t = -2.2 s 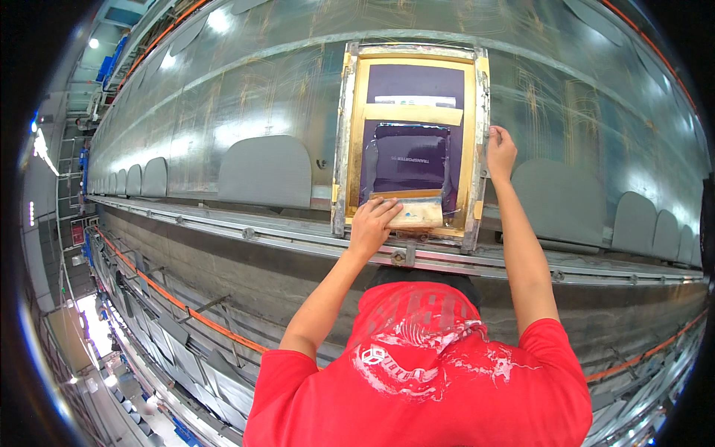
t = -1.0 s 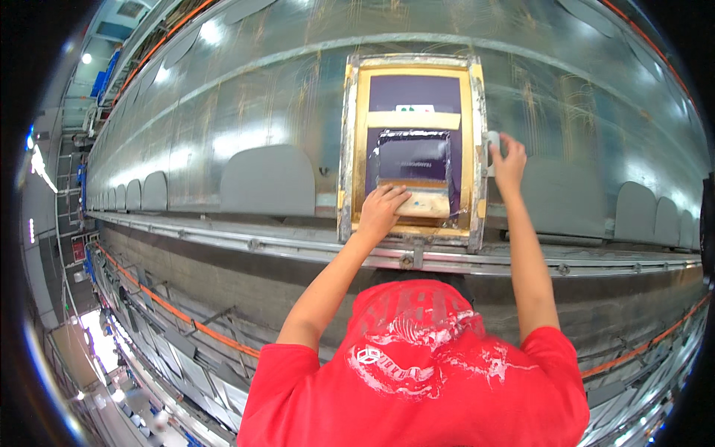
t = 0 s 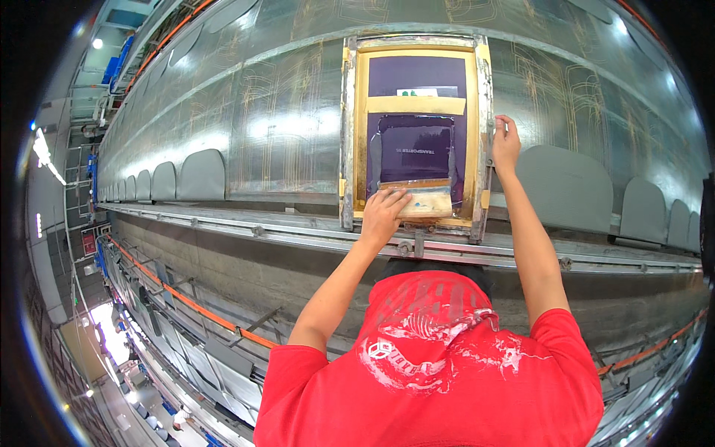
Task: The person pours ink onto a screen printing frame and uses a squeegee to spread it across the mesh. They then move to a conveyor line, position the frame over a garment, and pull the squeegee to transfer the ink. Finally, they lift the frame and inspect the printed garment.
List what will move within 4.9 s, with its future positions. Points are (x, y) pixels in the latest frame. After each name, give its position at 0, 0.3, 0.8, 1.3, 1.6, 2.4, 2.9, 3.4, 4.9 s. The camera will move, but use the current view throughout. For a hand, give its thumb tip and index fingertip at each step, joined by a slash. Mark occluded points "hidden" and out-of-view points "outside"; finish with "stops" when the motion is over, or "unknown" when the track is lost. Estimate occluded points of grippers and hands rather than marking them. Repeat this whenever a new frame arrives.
screen printing frame with purple mesh: (416, 134) (417, 136) (419, 134) (419, 134) (419, 137) (447, 137) (433, 133) (429, 142) (431, 143)
wooden squeegee: (416, 202) (411, 223) (419, 133) (412, 189) (419, 198) (443, 215) (421, 214) (415, 219) (431, 199)
left hand: (395, 214)/(409, 195) (393, 229)/(407, 211) (397, 139)/(406, 127) (388, 198)/(402, 183) (401, 213)/(412, 194) (423, 226)/(436, 206) (403, 236)/(416, 214) (394, 233)/(409, 212) (413, 205)/(426, 190)
right hand: (498, 121)/(497, 119) (497, 122)/(496, 121) (441, 142)/(441, 134) (471, 153)/(480, 141) (490, 118)/(493, 115) (528, 119)/(530, 113) (500, 125)/(503, 120) (507, 131)/(510, 126) (515, 137)/(518, 131)

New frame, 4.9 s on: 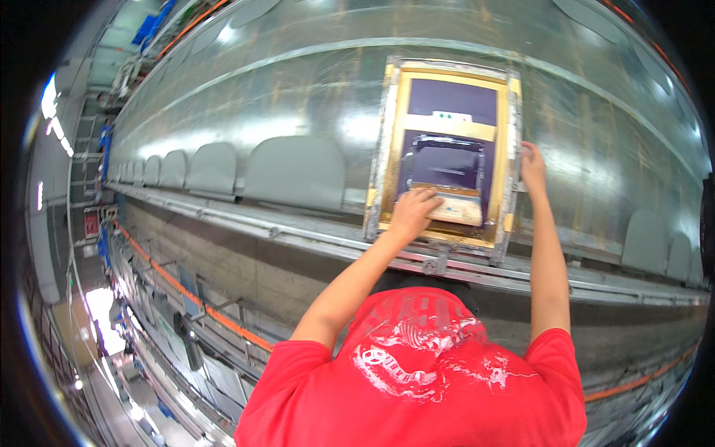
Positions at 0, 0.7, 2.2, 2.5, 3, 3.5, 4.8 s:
screen printing frame with purple mesh: (447, 154) (320, 137) (307, 149) (332, 151) (318, 153) (324, 160) (322, 162)
wooden squeegee: (446, 208) (317, 196) (305, 197) (331, 203) (321, 200) (320, 213) (321, 198)
left hand: (429, 214)/(442, 199) (306, 205)/(313, 189) (291, 207)/(299, 195) (318, 208)/(325, 195) (311, 210)/(318, 197) (308, 219)/(315, 206) (311, 204)/(318, 192)
right hand: (525, 151)/(528, 144) (404, 121)/(407, 119) (366, 155)/(377, 147) (410, 128)/(416, 126) (384, 138)/(388, 135) (388, 152)/(391, 148) (387, 150)/(392, 146)

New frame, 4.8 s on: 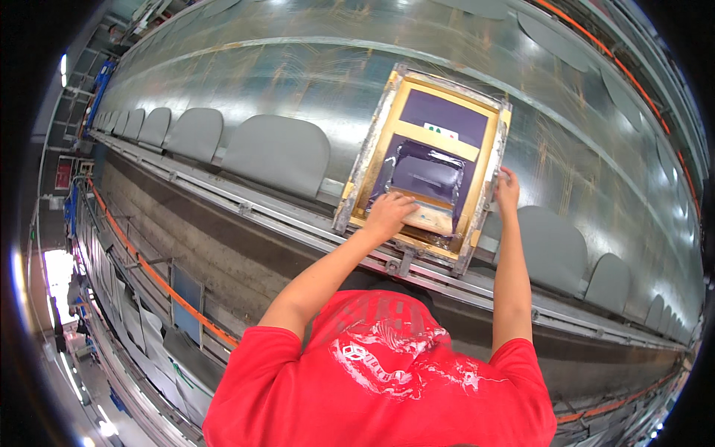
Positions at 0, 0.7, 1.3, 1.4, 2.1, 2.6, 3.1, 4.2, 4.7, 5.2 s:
screen printing frame with purple mesh: (427, 165) (312, 126) (302, 125) (302, 125) (302, 125) (268, 113) (219, 110) (219, 112) (227, 112) (230, 111)
wooden squeegee: (419, 215) (300, 181) (294, 162) (301, 147) (299, 172) (256, 165) (206, 157) (210, 146) (212, 151) (218, 152)
left hand: (399, 218)/(417, 205) (283, 188)/(295, 173) (280, 165)/(291, 156) (283, 157)/(295, 148) (282, 174)/(295, 163) (244, 172)/(253, 156) (198, 165)/(204, 151) (203, 149)/(209, 140) (204, 158)/(210, 145) (209, 159)/(215, 148)
right hand: (502, 174)/(503, 171) (395, 126)/(396, 126) (363, 129)/(372, 120) (349, 131)/(357, 120) (374, 138)/(389, 135) (340, 103)/(345, 103) (263, 101)/(269, 100) (236, 132)/(248, 124) (277, 93)/(282, 95) (273, 106)/(277, 106)

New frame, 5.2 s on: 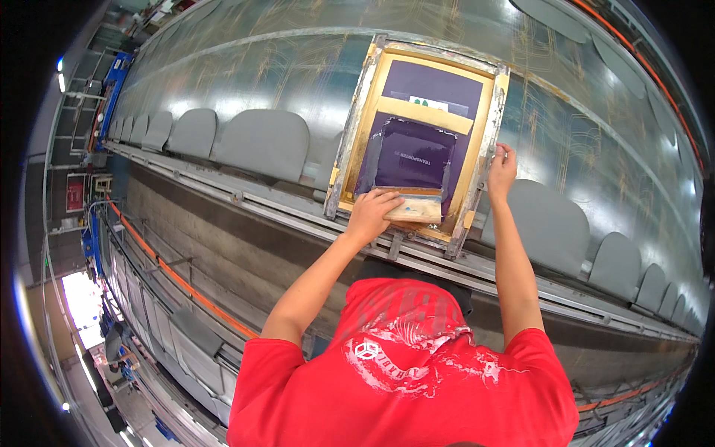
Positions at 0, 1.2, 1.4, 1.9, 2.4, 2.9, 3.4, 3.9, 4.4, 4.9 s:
screen printing frame with purple mesh: (417, 140) (415, 143) (415, 143) (387, 129) (303, 115) (300, 115) (300, 115) (306, 118) stops
wooden squeegee: (408, 207) (411, 187) (405, 193) (368, 191) (272, 170) (272, 155) (283, 142) (279, 157) (285, 161) (281, 169)
left hand: (386, 217)/(403, 200) (391, 184)/(404, 178) (388, 195)/(403, 184) (358, 201)/(371, 183) (270, 180)/(278, 165) (271, 166)/(280, 154) (280, 147)/(291, 140) (278, 168)/(287, 153) (284, 171)/(292, 157) (279, 177)/(287, 165)
right hand: (500, 148)/(497, 147) (431, 208)/(434, 190) (470, 173)/(478, 163) (471, 123)/(474, 121) (369, 107)/(374, 105) (356, 113)/(368, 104) (306, 159)/(305, 143) (383, 109)/(388, 109) (373, 106)/(374, 106) (377, 115)/(381, 114)

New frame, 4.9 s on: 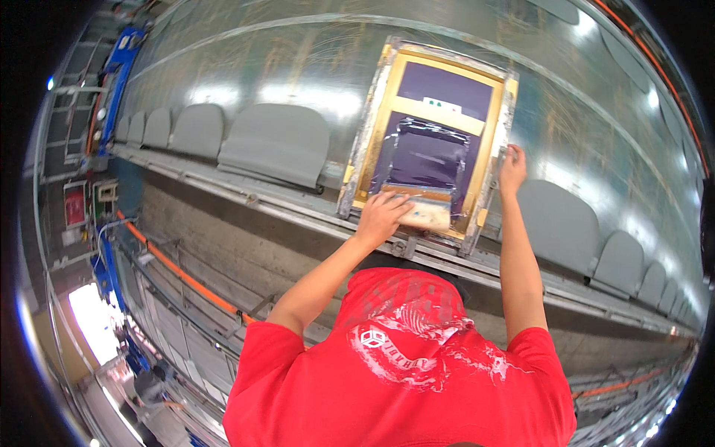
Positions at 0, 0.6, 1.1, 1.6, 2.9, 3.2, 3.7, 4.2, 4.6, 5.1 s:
screen printing frame with purple mesh: (430, 143) (427, 142) (427, 142) (428, 138) (456, 160) (463, 158) stops
wooden squeegee: (416, 211) (438, 138) (423, 174) (412, 214) (386, 161) stops
gray rounded fabric sheet: (275, 143) (275, 143) (275, 143) (275, 143) (275, 143) (275, 143) (279, 146) (263, 160) (239, 169) (244, 170)
left hand: (396, 218)/(412, 203) (412, 143)/(426, 135) (403, 173)/(418, 161) (394, 212)/(411, 202) (380, 155)/(367, 153) (343, 159)/(337, 152) (240, 171)/(233, 166) (226, 163)/(225, 167) (209, 200)/(213, 173) (201, 195)/(204, 183)
right hand: (510, 149)/(510, 147) (453, 159)/(457, 144) (482, 171)/(488, 163) (511, 146)/(512, 141) (439, 243)/(438, 236) (347, 231)/(347, 224) (324, 194)/(345, 194) (333, 195)/(336, 210) (296, 227)/(316, 204) (299, 235)/(310, 232)

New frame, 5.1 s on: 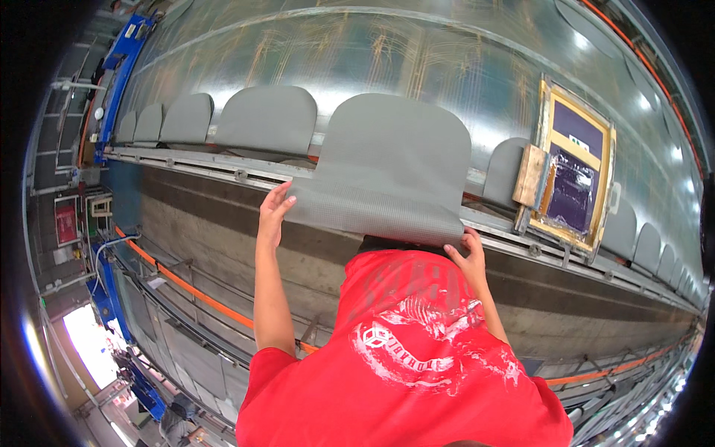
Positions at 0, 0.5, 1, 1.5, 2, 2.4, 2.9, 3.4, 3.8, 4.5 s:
gray rounded fabric sheet: (388, 170) (396, 175) (390, 161) (375, 160) (387, 162) (398, 163) (381, 143) (392, 176) (396, 188) (384, 198)
left hand: (295, 201)/(290, 185) (279, 208)/(273, 178) (303, 191)/(301, 175) (301, 168)/(291, 145) (307, 181)/(302, 173) (279, 160)/(284, 149) (265, 138)/(271, 135) (272, 168)/(271, 159) (292, 205)/(283, 170) (300, 253)/(302, 236)
right hand: (448, 246)/(459, 241) (469, 238)/(457, 225) (465, 243)/(469, 235) (480, 242)/(480, 237) (461, 237)/(469, 232) (442, 241)/(454, 223) (405, 224)/(416, 218) (444, 236)/(447, 237) (446, 253)/(460, 236) (432, 290)/(442, 268)

